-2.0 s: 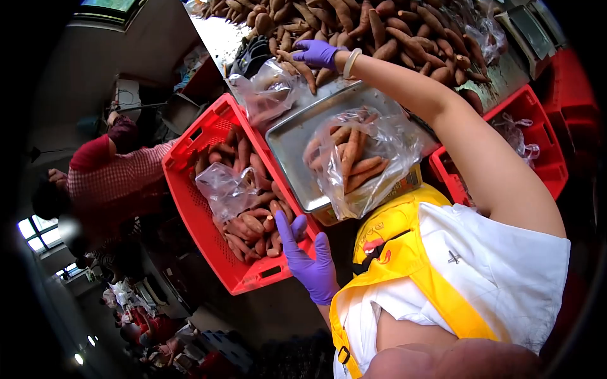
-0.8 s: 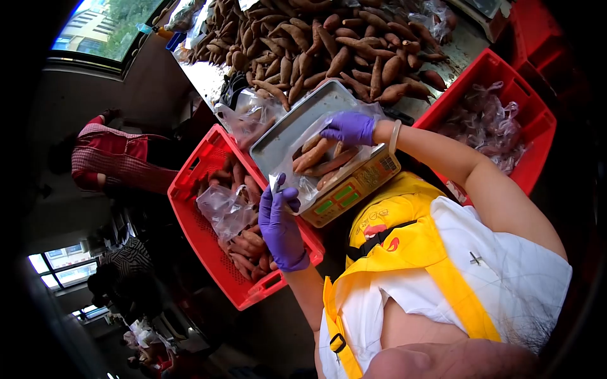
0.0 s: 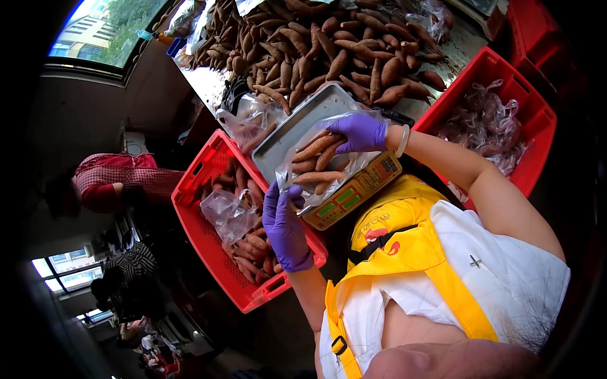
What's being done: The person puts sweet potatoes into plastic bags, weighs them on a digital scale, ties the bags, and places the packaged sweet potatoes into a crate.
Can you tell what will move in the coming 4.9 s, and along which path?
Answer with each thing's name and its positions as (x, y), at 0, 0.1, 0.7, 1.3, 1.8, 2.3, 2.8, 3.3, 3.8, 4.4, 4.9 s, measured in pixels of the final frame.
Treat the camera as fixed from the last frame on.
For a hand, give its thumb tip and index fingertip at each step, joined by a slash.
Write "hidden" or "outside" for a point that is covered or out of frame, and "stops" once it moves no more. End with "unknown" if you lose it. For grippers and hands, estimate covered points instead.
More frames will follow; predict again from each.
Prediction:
clear plastic bag of slender sweet potatoes: (318, 161) (315, 163) (318, 166) (282, 209) (257, 278) (266, 246) (313, 161) (314, 164) (314, 164) (319, 178) (317, 175)
long tapered sweet potato: (317, 147) (310, 149) (308, 152) (314, 119) (315, 140) (314, 151) (286, 169) (325, 144) (325, 144) hidden hidden
left hand: (282, 196)/(279, 180) (280, 193)/(276, 176) (279, 185)/(277, 166) (198, 293)/(191, 252) (205, 356)/(191, 331) (174, 313)/(165, 277) (232, 203)/(240, 175) (253, 221)/(220, 217) (312, 190)/(270, 182) (275, 173)/(275, 152) (283, 168)/(276, 160)
right hand: (338, 150)/(322, 132) (331, 153)/(317, 135) (327, 148)/(314, 139) (335, 104)/(330, 98) (351, 107)/(344, 93) (328, 145)/(325, 135) (310, 162)/(299, 150) (356, 139)/(355, 100) (345, 154)/(355, 109) (307, 156)/(280, 156) (306, 165)/(307, 166)

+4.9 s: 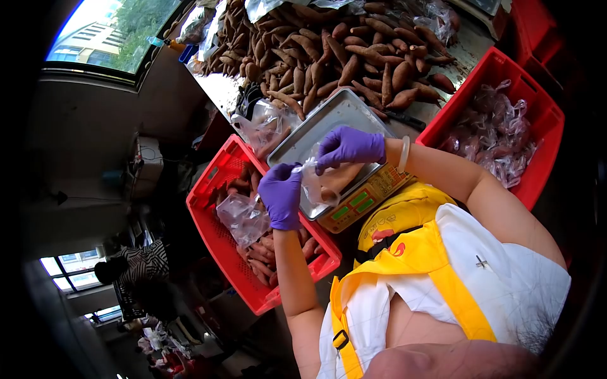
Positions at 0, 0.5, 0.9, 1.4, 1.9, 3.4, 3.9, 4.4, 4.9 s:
clear plastic bag of slender sweet potatoes: (332, 178) (327, 176) (329, 184) (334, 181) (460, 117) (532, 121) (521, 125) hidden hidden
clear plastic bag of plump sweet potatoes: hidden hidden hidden (440, 23) (440, 23) (440, 23) (440, 23) (432, 9) (417, 5)
left hand: (298, 171)/(292, 164) (276, 186)/(276, 183) (290, 178)/(286, 161) (283, 181)/(280, 166) (417, 131)/(402, 95) (510, 102)/(507, 97) (511, 114)/(519, 107) (407, 130)/(411, 111) (344, 134)/(312, 109)
right hand: (321, 168)/(322, 169) (357, 167)/(357, 163) (329, 173)/(311, 166) (351, 182)/(350, 176) (467, 109)/(465, 106) (529, 116)/(531, 110) (516, 120)/(516, 122) (442, 10)/(447, 4) outside

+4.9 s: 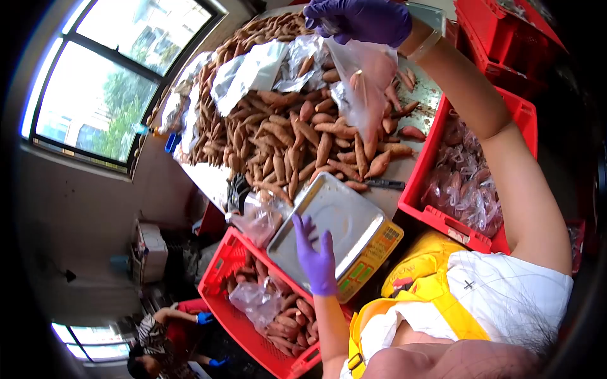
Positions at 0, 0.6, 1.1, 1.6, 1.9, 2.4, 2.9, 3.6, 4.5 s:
clear plastic bag of plump sweet potatoes: (365, 90) (309, 246) (308, 249) (323, 250) (327, 245) (333, 242) (333, 234) (326, 237) (312, 255)
plump sweet potato: hidden hidden hidden hidden hidden hidden hidden (285, 122) (301, 261)
left hand: (327, 232)/(294, 215) (280, 287)/(279, 283) (290, 279)/(252, 286) (276, 291)/(278, 283) (288, 294)/(290, 269) (306, 292)/(302, 270) (300, 283)/(294, 266) (295, 288)/(289, 271) (284, 310)/(273, 303)
right hand: (315, 2)/(313, 17) (327, 223)/(326, 227) (329, 243)/(323, 211) (356, 221)/(353, 229) (347, 263)/(335, 260) (350, 236)/(341, 229) (325, 122)/(321, 117) (287, 128)/(277, 122) (359, 224)/(355, 183)

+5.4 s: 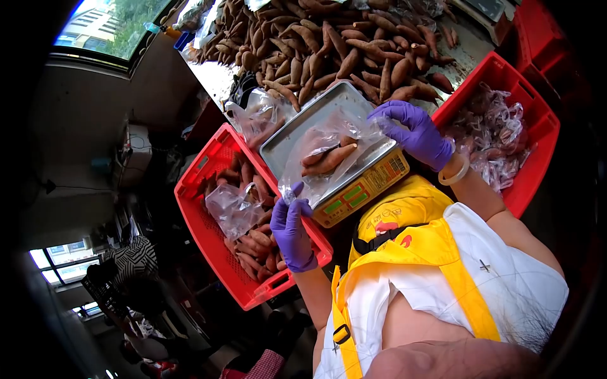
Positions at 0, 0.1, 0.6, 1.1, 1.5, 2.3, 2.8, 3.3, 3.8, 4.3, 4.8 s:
clear plastic bag of plump sweet potatoes: (327, 154) (327, 151) (340, 157) (335, 163) (327, 164) (321, 166) (329, 157) (321, 161) (326, 161) (417, 115) (535, 144)
left hand: (296, 204)/(296, 192) (291, 201)/(293, 185) (312, 146)/(306, 122) (311, 150)/(303, 131) (285, 162)/(276, 155) (287, 163)/(285, 148) (286, 164)/(280, 155) (265, 228)/(263, 217) (278, 254)/(278, 241) (343, 179)/(347, 167) (400, 155)/(402, 150)
right hand: (380, 129)/(375, 119) (382, 120)/(372, 111) (325, 122)/(316, 127) (335, 132)/(318, 129) (341, 143)/(338, 143) (316, 153)/(296, 138) (359, 190)/(361, 182) (349, 175)/(337, 131) (317, 171)/(317, 149) (429, 111)/(421, 103) (529, 147)/(540, 150)

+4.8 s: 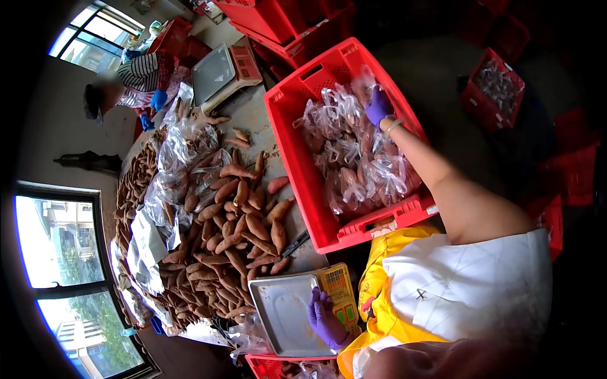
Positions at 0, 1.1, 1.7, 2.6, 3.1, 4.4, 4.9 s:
knotted plastic bag of sweet potatoes: (347, 109) (340, 109) (325, 110) (352, 111) (348, 106) stops
clear plastic bag with a few sweet potatoes: hidden hidden hidden hidden hidden (158, 197) (157, 214)
left hand: (316, 303)/(315, 292) (316, 276)/(318, 267) (318, 272)/(320, 265) (339, 123)/(338, 130) (357, 100)/(365, 109) (313, 308)/(317, 299) (328, 331)/(328, 332)
right hand: (368, 101)/(376, 85) (333, 120)/(330, 106) (315, 106)/(318, 93) (333, 78)/(334, 82) (343, 90)/(354, 87) (202, 226)/(179, 202) (165, 238)/(168, 236)

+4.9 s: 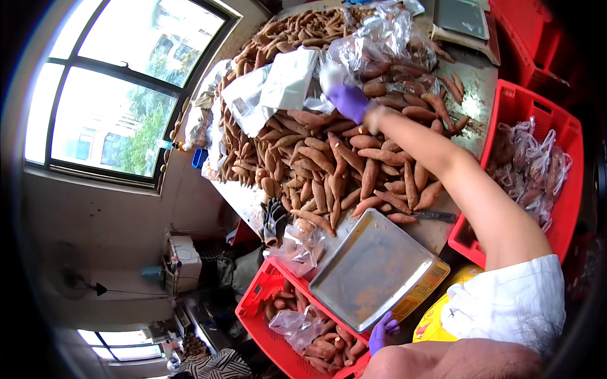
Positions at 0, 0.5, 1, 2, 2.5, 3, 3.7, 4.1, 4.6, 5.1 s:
clear plastic bag with a few sweet potatoes: (346, 66) (388, 141) (362, 117) outside (371, 318) (383, 346) (379, 352) (376, 336) (375, 313) (368, 301)
left hand: (388, 313)/(386, 314) (383, 283)/(390, 268) (389, 312)/(395, 301) (328, 337)/(313, 308) (323, 304)/(323, 301) (330, 349)/(340, 345) (338, 363)/(337, 337) (344, 354)/(348, 334) (342, 353)/(342, 332) (335, 339)/(335, 316)
right hand: (329, 94)/(331, 95) (395, 188)/(392, 171) (359, 119)/(355, 117) (291, 347)/(305, 353) (407, 291)/(401, 296) (411, 279)/(403, 271) (378, 328)/(360, 309) (387, 304)/(376, 294) (382, 165)/(374, 152) (377, 150)/(375, 143)

